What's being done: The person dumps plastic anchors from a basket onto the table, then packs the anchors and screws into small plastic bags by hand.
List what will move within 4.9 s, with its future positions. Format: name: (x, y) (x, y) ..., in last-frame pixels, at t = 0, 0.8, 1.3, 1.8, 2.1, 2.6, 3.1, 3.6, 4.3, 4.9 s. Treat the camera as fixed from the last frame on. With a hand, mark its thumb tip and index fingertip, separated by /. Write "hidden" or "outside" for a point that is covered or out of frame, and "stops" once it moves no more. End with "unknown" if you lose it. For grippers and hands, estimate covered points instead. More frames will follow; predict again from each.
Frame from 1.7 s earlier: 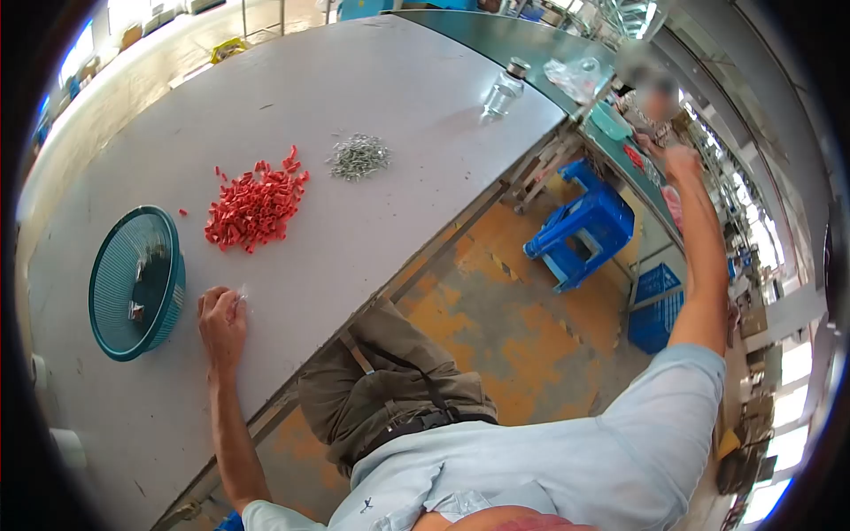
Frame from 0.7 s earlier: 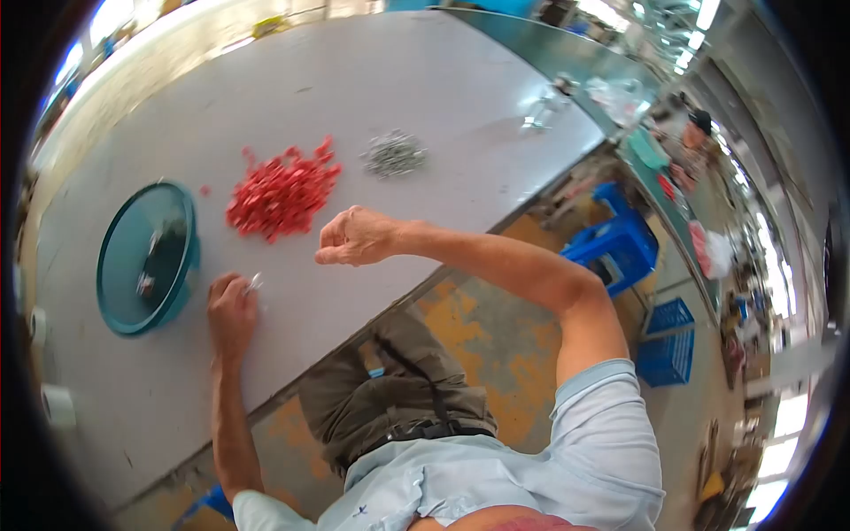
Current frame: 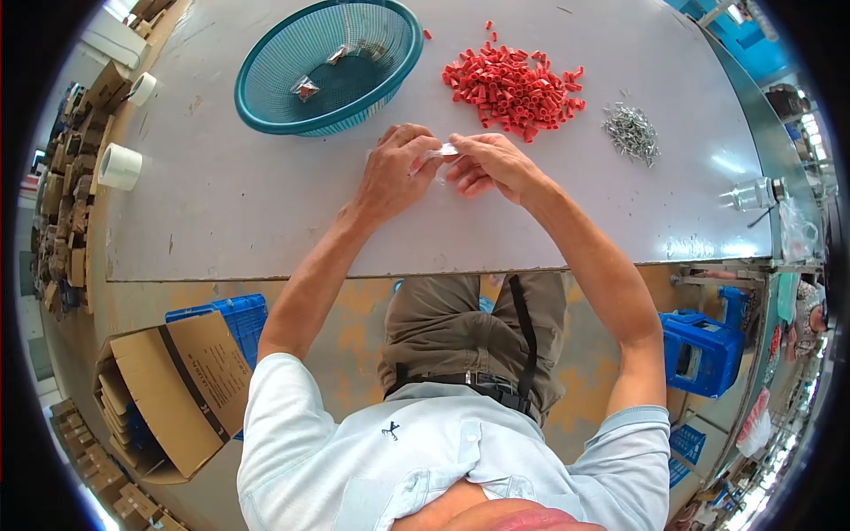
clear pack of small zip bags: (438, 154) (427, 156) (421, 157) (425, 158) (433, 163) (424, 164) (420, 162) (419, 159) (404, 163) (377, 165)
small clear zip bag: hidden hidden hidden hidden (445, 153) (457, 152) (462, 164) (471, 160) (470, 148) (529, 139)
left hand: (432, 160)/(435, 146) (432, 163)/(436, 154) (431, 163)/(434, 153) (435, 164)/(438, 157) (428, 166)/(429, 159) (429, 165)/(431, 156) (427, 162)/(429, 156) (423, 159)/(426, 153) (432, 166)/(425, 133) (486, 133)/(485, 132)
right hand: (449, 138)/(447, 161) (439, 160)/(440, 163) (440, 158)/(440, 162) (447, 153)/(447, 158) (452, 149)/(450, 151) (464, 156)/(462, 150) (473, 154)/(470, 151) (485, 149)/(481, 144) (492, 146)/(490, 146) (547, 149)/(555, 145)

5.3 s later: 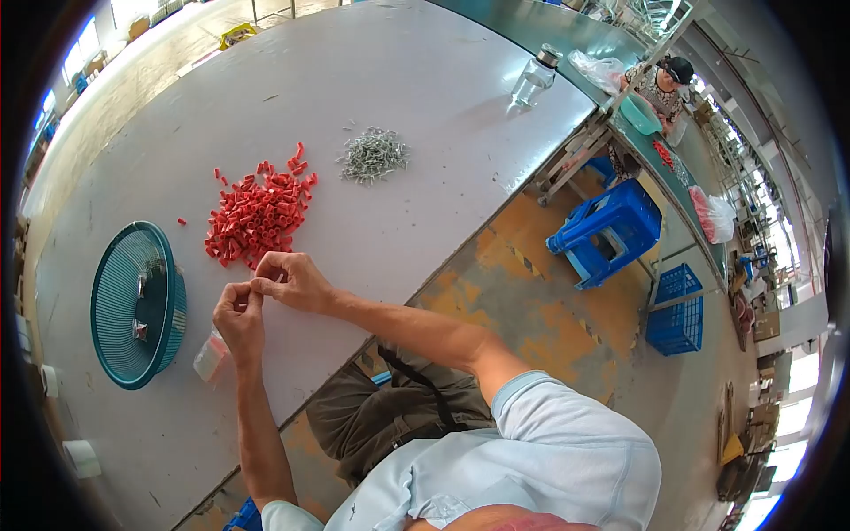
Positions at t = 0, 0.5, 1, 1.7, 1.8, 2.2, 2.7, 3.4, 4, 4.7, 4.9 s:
small clear zip bag: (254, 284) (261, 280) (254, 274) (257, 275) (258, 274) (262, 273) (252, 277) (257, 275) (270, 277) stops
left hand: (254, 285)/(255, 289) (261, 283)/(259, 285) (259, 281)/(258, 283) (265, 282)/(263, 286) (265, 284)/(264, 288) (264, 282)/(263, 287) (258, 285)/(259, 288) (262, 285)/(260, 288) (277, 289)/(274, 290) stops
right hand: (256, 281)/(261, 278) (264, 279)/(266, 278) (510, 174)/(502, 145) (501, 247)/(501, 229) (571, 201)/(578, 185) (700, 251)/(722, 230) (702, 263)/(715, 245) (677, 253)/(691, 231) (322, 281)/(324, 275) (288, 282)/(287, 285) (290, 282)/(286, 285)

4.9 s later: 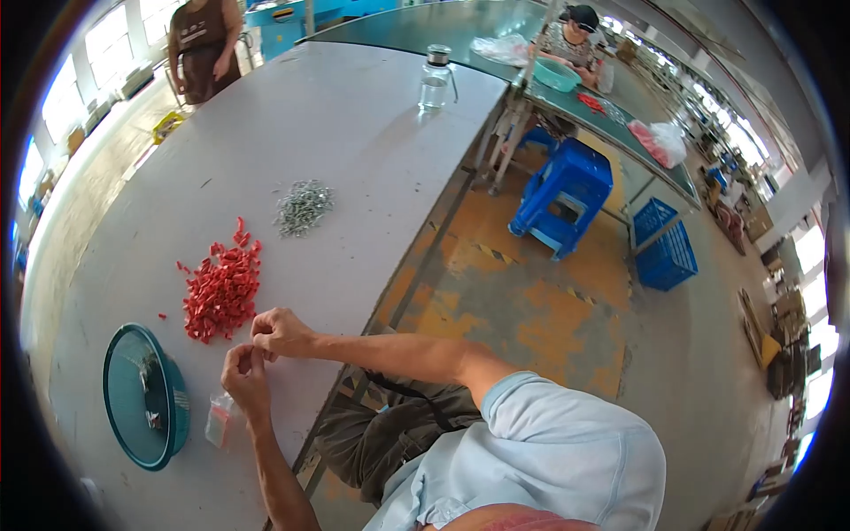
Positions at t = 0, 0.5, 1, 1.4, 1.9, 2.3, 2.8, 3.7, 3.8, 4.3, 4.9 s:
right hand: (258, 339)/(257, 343) (254, 343)/(254, 341) (250, 348)/(254, 341) (251, 351)/(254, 345) (249, 352)/(252, 345) (256, 351)/(258, 342) (254, 344)/(254, 342) (313, 211)/(312, 199) (306, 209)/(309, 194) (307, 199)/(308, 200) (301, 205)/(301, 206)

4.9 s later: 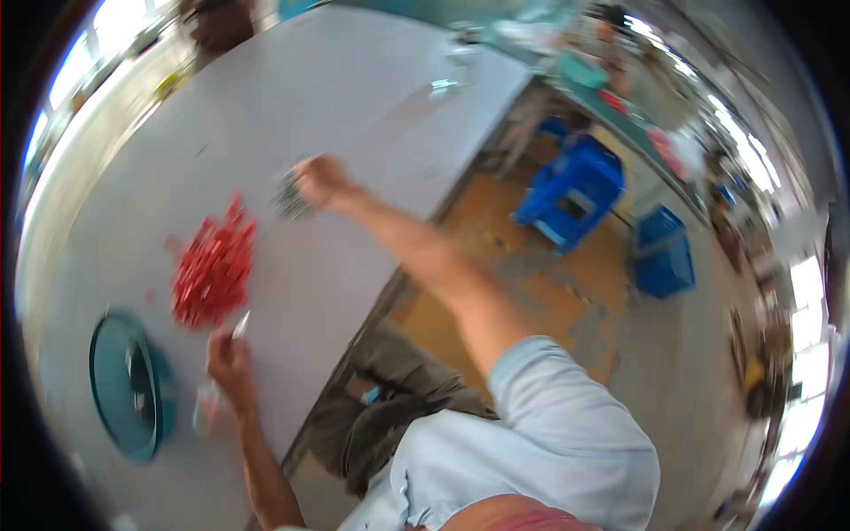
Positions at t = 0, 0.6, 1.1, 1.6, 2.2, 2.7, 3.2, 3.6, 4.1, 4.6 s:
pinch of small silver screws: hidden (247, 267) (234, 329) hidden hidden hidden hidden hidden hidden hidden
right hand: (304, 181)/(303, 181) (248, 267)/(249, 268) (235, 330)/(233, 329) (242, 330)/(237, 327) (241, 325)/(240, 322) (249, 328)/(249, 324) (252, 327)/(249, 324) (248, 312)/(245, 303) (244, 298)/(239, 290) (240, 318)/(231, 309)

